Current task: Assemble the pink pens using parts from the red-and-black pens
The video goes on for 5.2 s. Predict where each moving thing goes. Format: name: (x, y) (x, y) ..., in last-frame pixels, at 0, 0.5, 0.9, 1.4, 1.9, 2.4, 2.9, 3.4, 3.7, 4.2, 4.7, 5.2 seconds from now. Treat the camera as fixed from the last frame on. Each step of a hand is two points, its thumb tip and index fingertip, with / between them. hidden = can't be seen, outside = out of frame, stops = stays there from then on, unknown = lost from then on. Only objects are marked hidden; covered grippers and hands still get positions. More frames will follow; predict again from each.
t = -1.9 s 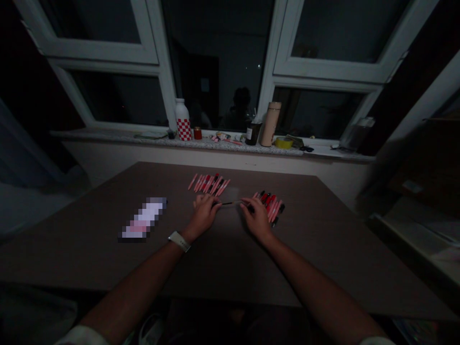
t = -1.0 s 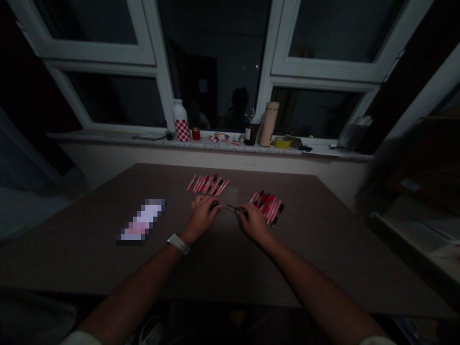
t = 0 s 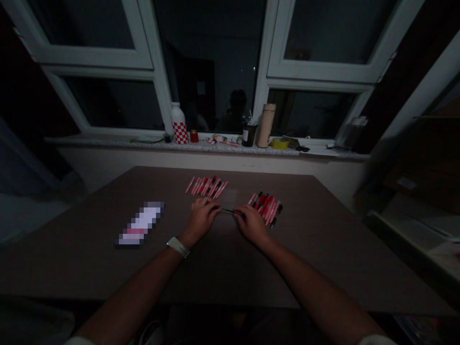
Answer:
left hand: (219, 209)/(221, 207) (219, 208)/(219, 206) (221, 213)/(223, 211) (225, 220)/(227, 212) (228, 219)/(227, 209) (223, 210)/(221, 201) stops
right hand: (236, 215)/(233, 211) (237, 214)/(234, 210) (236, 217)/(231, 213) (234, 220)/(230, 216) (230, 221)/(224, 216) (231, 219)/(228, 216) (231, 219)/(227, 217) (231, 220)/(227, 218) stops

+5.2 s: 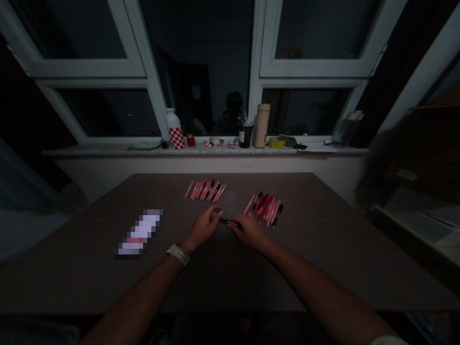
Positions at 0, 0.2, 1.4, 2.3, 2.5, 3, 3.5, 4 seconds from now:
black pen: (228, 221) (227, 221) (236, 210) (238, 214) (239, 212) (236, 215) (235, 217) (237, 212)
left hand: (222, 213)/(223, 211) (223, 214)/(223, 210) (230, 221)/(230, 221) (233, 231)/(233, 225) (232, 229)/(232, 225) (226, 222)/(227, 225) (226, 223)/(225, 230) (229, 221)/(226, 228)
right hand: (229, 225)/(226, 222) (230, 225)/(225, 221) (233, 215)/(234, 219) (236, 209)/(242, 210) (236, 208)/(241, 211) (234, 210)/(240, 214) stops

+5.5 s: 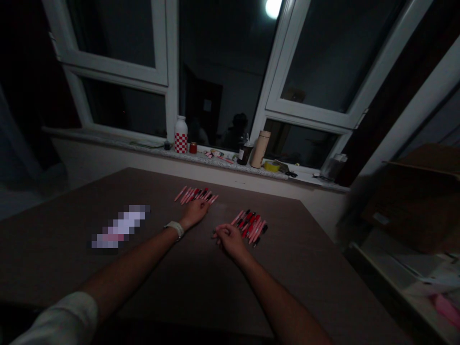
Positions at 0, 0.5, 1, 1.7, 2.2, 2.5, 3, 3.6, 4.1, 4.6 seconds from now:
left hand: (210, 202)/(209, 210) (231, 226)/(229, 225) (229, 227)/(225, 226) (216, 235)/(215, 235) (220, 245)/(215, 247) (219, 244)/(210, 248) (219, 244)/(206, 250) (217, 239)/(196, 247) (220, 243)/(210, 247) (216, 228)/(201, 245)
right hand: (216, 227)/(216, 231) (207, 242)/(211, 249) (209, 239)/(212, 247) (226, 218)/(226, 229) (220, 222)/(222, 228) (221, 222)/(221, 226) (218, 225)/(217, 229) (217, 226)/(218, 230) (223, 219)/(226, 228) (221, 223)/(223, 229)

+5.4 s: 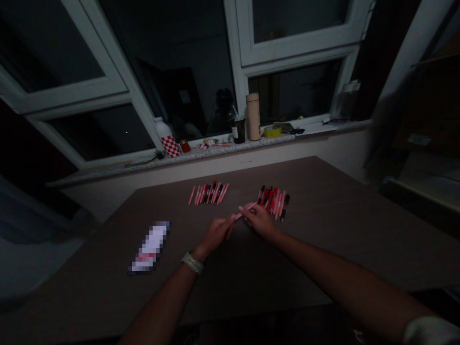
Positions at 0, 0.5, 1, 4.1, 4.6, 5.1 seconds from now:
pink pen barrel: (247, 209) (248, 208) (249, 208) (250, 206) (256, 204) (263, 202)
pink pen grip section: (236, 218) (236, 215) (236, 216) (236, 214) (229, 211) (223, 210)
left hand: (234, 215)/(229, 236) (242, 222)/(240, 230) (238, 219)/(236, 223) (238, 219)/(234, 219) (227, 209)/(226, 212) (217, 205)/(220, 211)

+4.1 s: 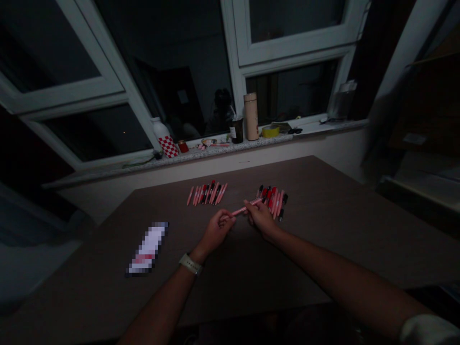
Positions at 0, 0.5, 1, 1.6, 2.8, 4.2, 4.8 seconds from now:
pink pen barrel: (249, 206) (255, 204) (261, 202) (259, 202) (256, 202) (249, 205) (248, 206)
pink pen grip section: (234, 214) (228, 211) (221, 211) (219, 215) (225, 222) (225, 221) (232, 224)
white pen refill: hidden (239, 209) (242, 208) (242, 210) (239, 213) (237, 219) (237, 218)
left hand: (237, 219)/(232, 219) (226, 209)/(224, 212) (216, 205)/(218, 211) (219, 207)/(223, 215) (230, 223)/(229, 224) stops

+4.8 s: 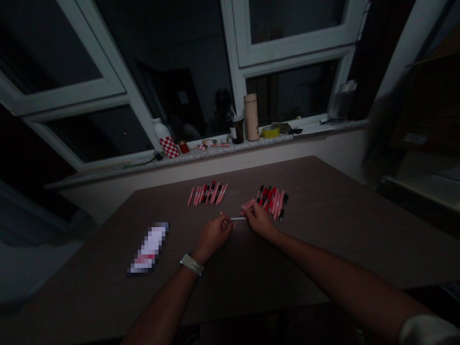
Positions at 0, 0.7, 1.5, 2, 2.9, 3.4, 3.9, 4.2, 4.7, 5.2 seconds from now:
pink pen barrel: (249, 206) (246, 210) (245, 211) (245, 211) (245, 210) (244, 210) (239, 211) (240, 214) (242, 209) (242, 209)
left hand: (232, 225)/(231, 224) (230, 223)/(230, 223) (238, 227)/(242, 224) (238, 229)/(238, 227) (232, 219)/(233, 219) (230, 217)/(236, 214) (232, 215)/(230, 215) (233, 216)/(234, 214) (237, 225)/(239, 217) (235, 225)/(238, 222)
right hand: (243, 206)/(244, 210) (242, 213)/(244, 217) (243, 217)/(242, 216) (244, 216)/(245, 215) (243, 214)/(244, 211) (238, 212)/(243, 205) (239, 216)/(232, 210) (237, 218)/(231, 214) (242, 210)/(237, 206) (241, 211)/(237, 208)

